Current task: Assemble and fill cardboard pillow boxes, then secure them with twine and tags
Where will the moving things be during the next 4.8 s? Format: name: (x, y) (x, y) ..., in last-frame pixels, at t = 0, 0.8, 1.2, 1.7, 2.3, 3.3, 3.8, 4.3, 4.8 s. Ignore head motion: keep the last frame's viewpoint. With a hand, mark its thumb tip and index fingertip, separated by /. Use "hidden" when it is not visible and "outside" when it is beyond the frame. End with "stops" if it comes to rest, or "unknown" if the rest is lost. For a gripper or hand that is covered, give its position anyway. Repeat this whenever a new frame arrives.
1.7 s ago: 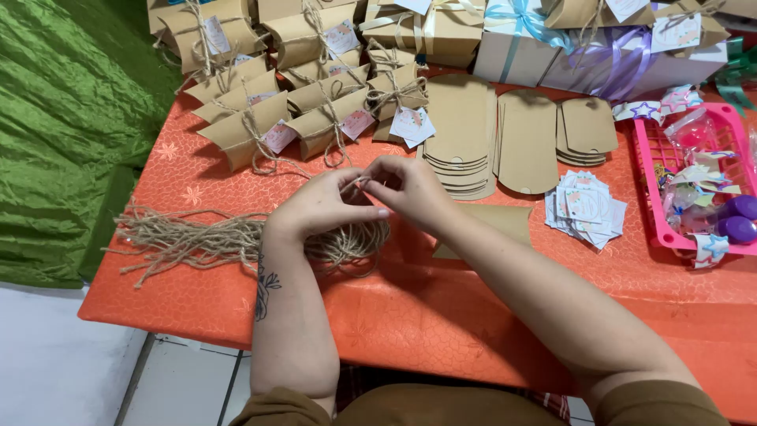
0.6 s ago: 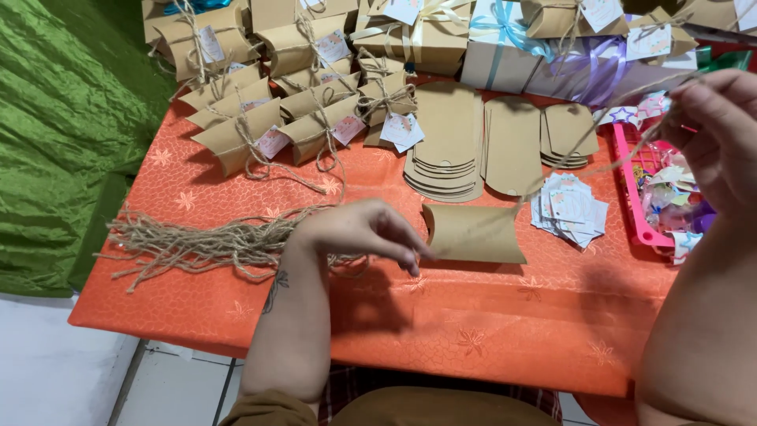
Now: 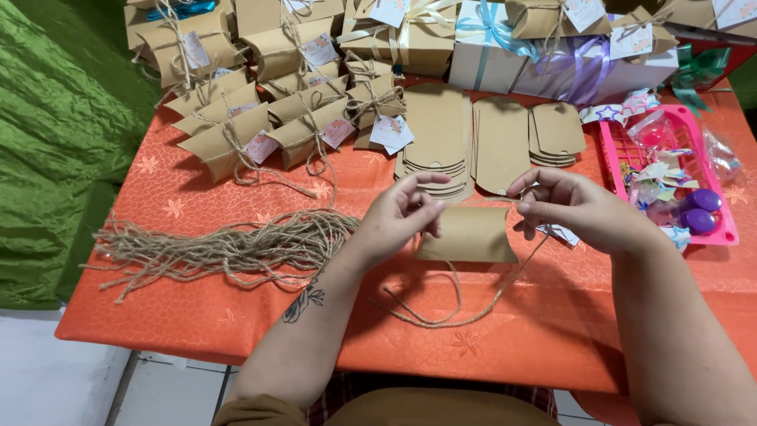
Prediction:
strand of jute twine: (479, 201) (463, 207) (509, 233) (505, 292) (505, 293) (514, 289) (461, 247) (454, 261) (462, 252)
left hand: (442, 206)/(449, 182) (410, 207)/(412, 204) (412, 223)/(408, 224) (430, 222)/(409, 235) (433, 224)/(404, 236) (438, 206)/(444, 221) (451, 241)/(470, 226) (456, 254)/(478, 225) (456, 235)/(469, 213)
right hand: (523, 208)/(510, 198) (518, 210)/(517, 206) (523, 234)/(523, 233) (498, 233)/(535, 254) (500, 235)/(530, 251) (499, 231)/(497, 243) (471, 249)/(467, 242) (457, 244)/(462, 240) (469, 248)/(465, 241)

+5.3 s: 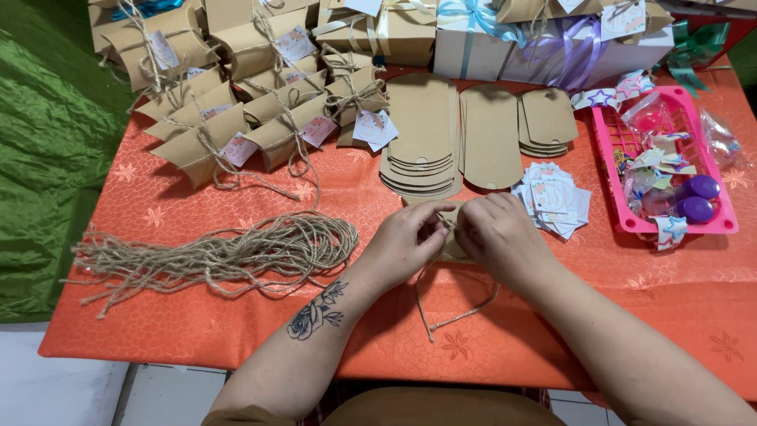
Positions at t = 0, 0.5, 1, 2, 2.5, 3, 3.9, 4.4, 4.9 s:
strand of jute twine: (450, 237) (451, 231) (455, 220) (456, 222) (454, 224) (453, 224) (470, 230) (466, 218) (464, 220)
white printed gift tag: hidden hidden hidden hidden hidden hidden (551, 204) (509, 222) (488, 239)
left hand: (446, 233)/(456, 204) (447, 235)/(449, 219) (431, 212)/(437, 192) (413, 217)/(408, 223) (403, 223)/(398, 221) (483, 260)/(515, 258) (466, 242)/(469, 234) (461, 230)/(461, 225) (469, 233)/(471, 212)
right hand: (459, 226)/(467, 218) (466, 225)/(453, 216) (503, 189)/(497, 177) (510, 218)/(519, 232) (524, 217)/(503, 210) (503, 220)/(471, 207) (546, 204)/(549, 201) (503, 207)/(494, 187) (482, 224)/(474, 219)

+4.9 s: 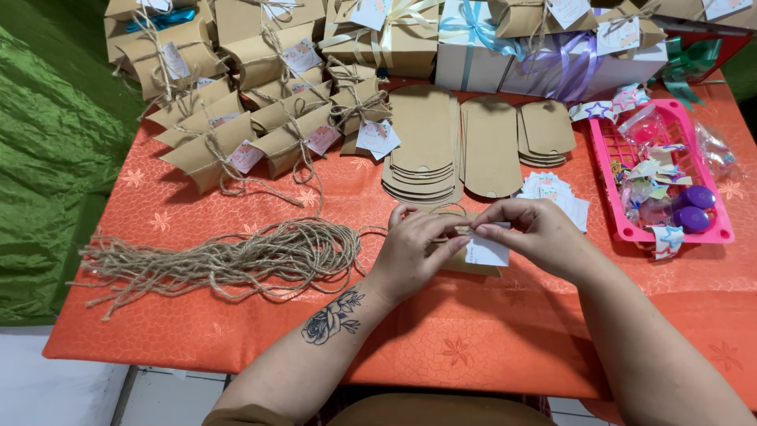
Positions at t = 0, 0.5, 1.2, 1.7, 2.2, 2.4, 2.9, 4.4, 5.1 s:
strand of jute twine: (464, 227) (460, 222) (454, 225) (457, 225) (456, 222) (456, 217) (468, 230) (448, 231) (450, 232)
white printed gift tag: (487, 246) (475, 238) (458, 232) (463, 229) (459, 226) (461, 240) (462, 245) (485, 240) (490, 244)
left hand: (468, 240)/(470, 220) (452, 222)/(461, 216) (450, 219)/(448, 217) (454, 222)/(454, 220) (454, 225)/(449, 224) (449, 222)/(442, 223) (449, 234)/(445, 235) (412, 222)/(420, 221) (419, 232)/(415, 229)
right hand: (481, 231)/(473, 227) (469, 231)/(464, 211) (463, 229)/(458, 209) (468, 225)/(464, 209) (468, 226)/(461, 213) (485, 228)/(473, 213) (557, 186)/(570, 180) (499, 226)/(499, 224) (494, 230)/(497, 229)

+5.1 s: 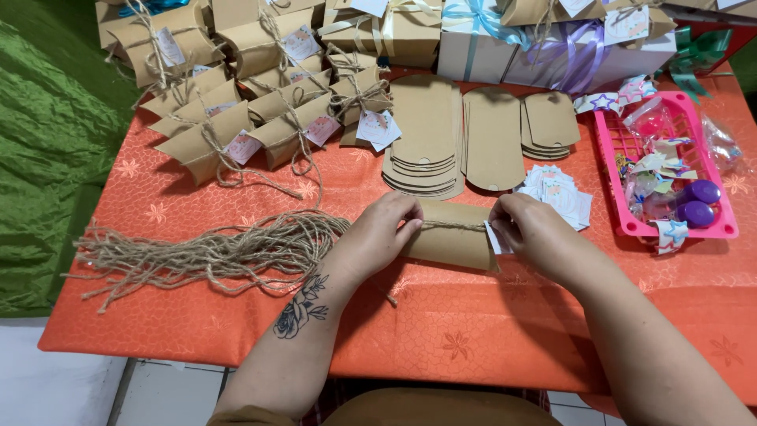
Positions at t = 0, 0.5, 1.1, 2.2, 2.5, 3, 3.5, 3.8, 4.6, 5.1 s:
white printed gift tag: (492, 238) (485, 238) (481, 239) (470, 245) (471, 247) (473, 249) (473, 249) (473, 249) (472, 237) (471, 230)
left hand: (420, 225)/(416, 222) (424, 230)/(413, 227) (421, 230)/(406, 231) (436, 229)/(428, 226) (456, 219)/(453, 202) (444, 229)/(440, 222) (462, 234)/(461, 222) (453, 233)/(452, 228) (445, 232)/(449, 225) (432, 231)/(437, 225)
right hand: (496, 224)/(499, 222) (483, 227)/(483, 223) (482, 227)/(488, 234) (456, 225)/(450, 221) (454, 229)/(450, 229) (462, 216)/(456, 223) (468, 219)/(460, 204) (471, 214)/(465, 206) (463, 227)/(466, 229) (470, 245)/(478, 248)

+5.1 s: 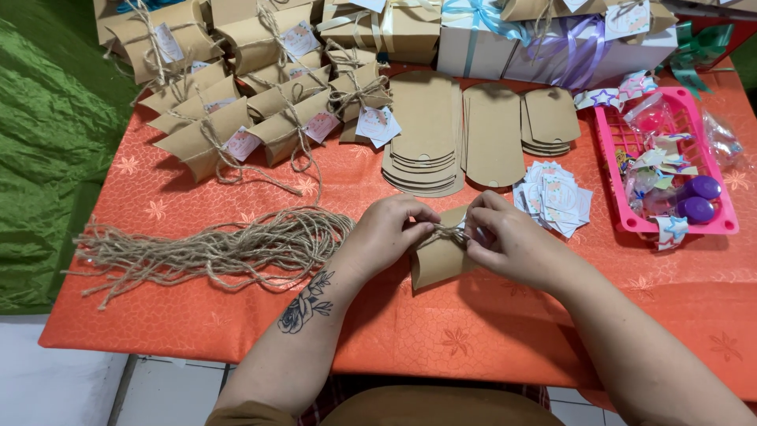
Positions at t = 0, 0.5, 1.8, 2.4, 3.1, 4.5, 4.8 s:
kraft cardboard pillow box: (451, 248) (451, 248) (445, 252) (447, 256) (447, 247) (444, 184) (445, 186)
strand of jute twine: (450, 232) (447, 234) (446, 251) (444, 248) (446, 241) (445, 183) (445, 185)
white printed gift tag: (470, 227) (467, 223) (458, 232) (461, 232) (465, 229) (473, 174) (469, 172)
left hand: (430, 229)/(436, 223) (428, 226)/(431, 221) (429, 217)/(429, 216) (416, 246)/(412, 210) (424, 239)/(423, 194) (419, 188)/(403, 160) (420, 189)/(404, 157)
right hand: (468, 243)/(476, 246) (472, 251)/(484, 252) (465, 300)/(491, 303) (483, 232)/(473, 209) (481, 244)/(460, 206) (491, 190)/(493, 187) (504, 173)/(513, 155)

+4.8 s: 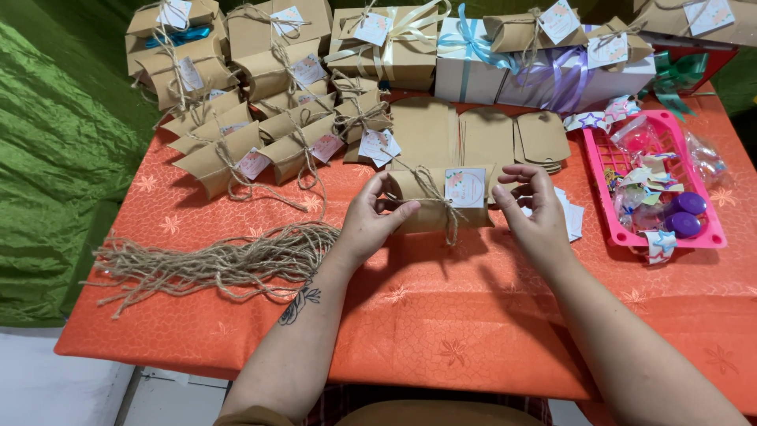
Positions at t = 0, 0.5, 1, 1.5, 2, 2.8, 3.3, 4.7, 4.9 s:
kraft cardboard pillow box: (440, 199) (448, 208) (443, 204) (418, 156) (147, 37) (179, 84) stops
strand of jute twine: (442, 200) (445, 212) (447, 205) (419, 162) (151, 33) (179, 84) stops
white printed gift tag: (465, 188) (474, 221) (476, 213) (449, 151) (177, 13) (187, 68) (194, 73) (188, 67) (188, 67)
left hand: (419, 204)/(404, 175) (426, 217)/(414, 181) (423, 214)/(409, 181) (395, 172)/(371, 145) (133, 54)/(84, 30) (157, 96)/(135, 82) (160, 96)/(121, 82) (447, 223)/(458, 221) (450, 223)/(461, 222)
right hand: (497, 188)/(505, 172) (475, 222)/(473, 216) (466, 213)/(469, 217) (470, 203)/(474, 197) (455, 229)/(458, 226) (448, 237)/(451, 236) (449, 236)/(451, 234) (519, 177)/(534, 146) (523, 156)/(544, 123)

